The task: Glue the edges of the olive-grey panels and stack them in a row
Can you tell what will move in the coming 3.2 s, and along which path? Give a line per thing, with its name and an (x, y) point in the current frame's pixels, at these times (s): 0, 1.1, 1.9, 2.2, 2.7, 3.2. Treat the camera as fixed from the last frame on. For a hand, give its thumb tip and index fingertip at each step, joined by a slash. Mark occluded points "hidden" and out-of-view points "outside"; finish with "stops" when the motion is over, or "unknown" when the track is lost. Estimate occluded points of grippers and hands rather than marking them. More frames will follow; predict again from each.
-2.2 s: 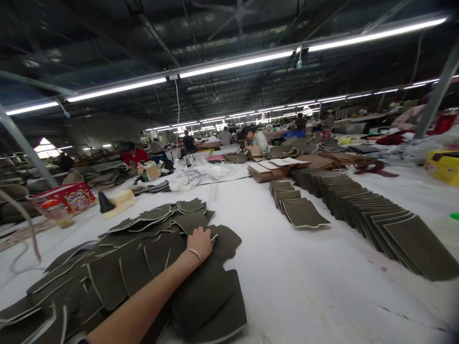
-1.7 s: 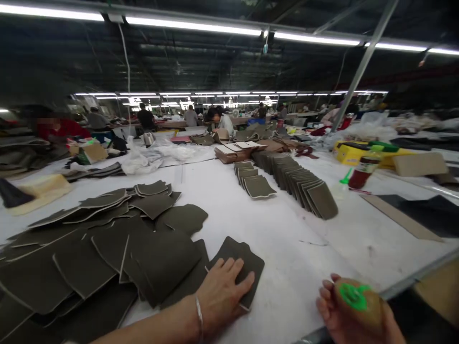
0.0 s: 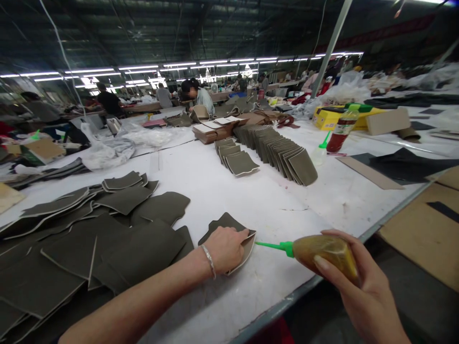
glue bottle with green nozzle: (323, 256) (306, 257) (306, 263) (305, 270) (297, 286) (306, 268)
right hand: (317, 256)/(325, 236) (295, 255)/(308, 236) (298, 265)/(307, 248) (295, 272)/(304, 255) (291, 281)/(300, 263) (298, 267)/(308, 251)

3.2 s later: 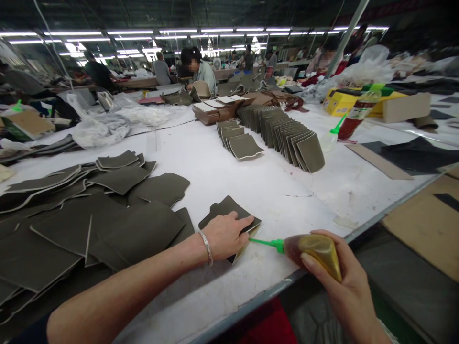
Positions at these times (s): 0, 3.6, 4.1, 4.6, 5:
glue bottle with green nozzle: (311, 253) hidden hidden (366, 265) (368, 259)
olive-grey panel: (229, 225) (247, 146) stops
olive-grey panel: (161, 190) (145, 190) (208, 196) (230, 236) (229, 229)
left hand: (246, 232)/(254, 218) (176, 207)/(184, 181) (192, 183)/(204, 170) (251, 249)/(246, 231) (249, 247)/(246, 228)

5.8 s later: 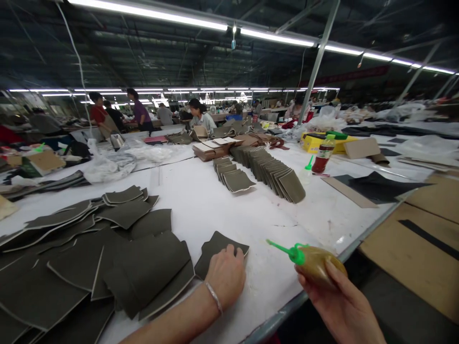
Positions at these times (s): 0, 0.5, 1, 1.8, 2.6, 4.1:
glue bottle with green nozzle: (318, 266) (294, 263) (292, 264) (291, 266) (289, 274) (293, 263)
right hand: (323, 260)/(314, 252) (286, 265)/(293, 244) (283, 265)/(290, 245) (284, 264)/(289, 247) (284, 278)/(288, 260) (288, 265)/(293, 250)

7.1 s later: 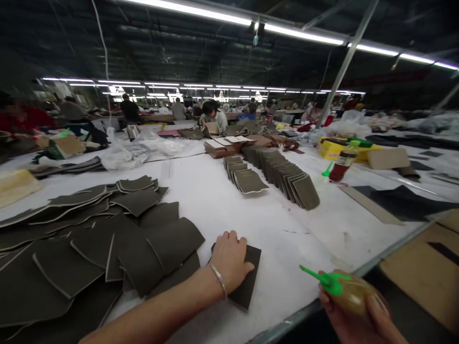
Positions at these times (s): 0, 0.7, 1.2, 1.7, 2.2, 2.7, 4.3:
glue bottle with green nozzle: hidden (335, 293) (313, 281) (313, 284) (312, 284) (310, 289) (309, 290)
olive-grey panel: (237, 270) (233, 258) stops
left hand: (250, 265)/(246, 246) (245, 263)/(250, 258) (247, 265)/(254, 258) (248, 267)/(254, 255) (250, 271)/(255, 254) stops

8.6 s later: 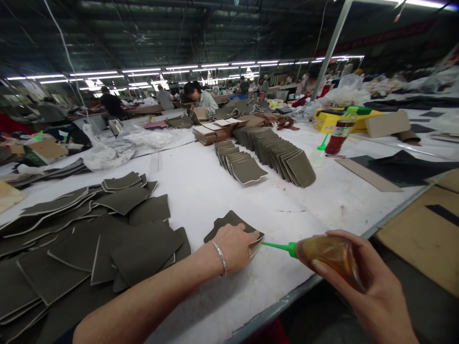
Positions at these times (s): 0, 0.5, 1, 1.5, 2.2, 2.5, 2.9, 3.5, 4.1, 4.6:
glue bottle with green nozzle: (327, 258) (314, 257) (317, 250) (313, 261) (302, 282) (301, 283) (314, 258) (315, 258) (302, 284) (312, 281)
right hand: (316, 261)/(329, 237) (304, 258)/(314, 236) (305, 252)/(318, 234) (302, 262)/(312, 244) (296, 280)/(303, 257) (296, 283)/(303, 259) (306, 261)/(318, 243) (308, 259)/(320, 243) (297, 279)/(305, 260) (307, 276)/(310, 261)

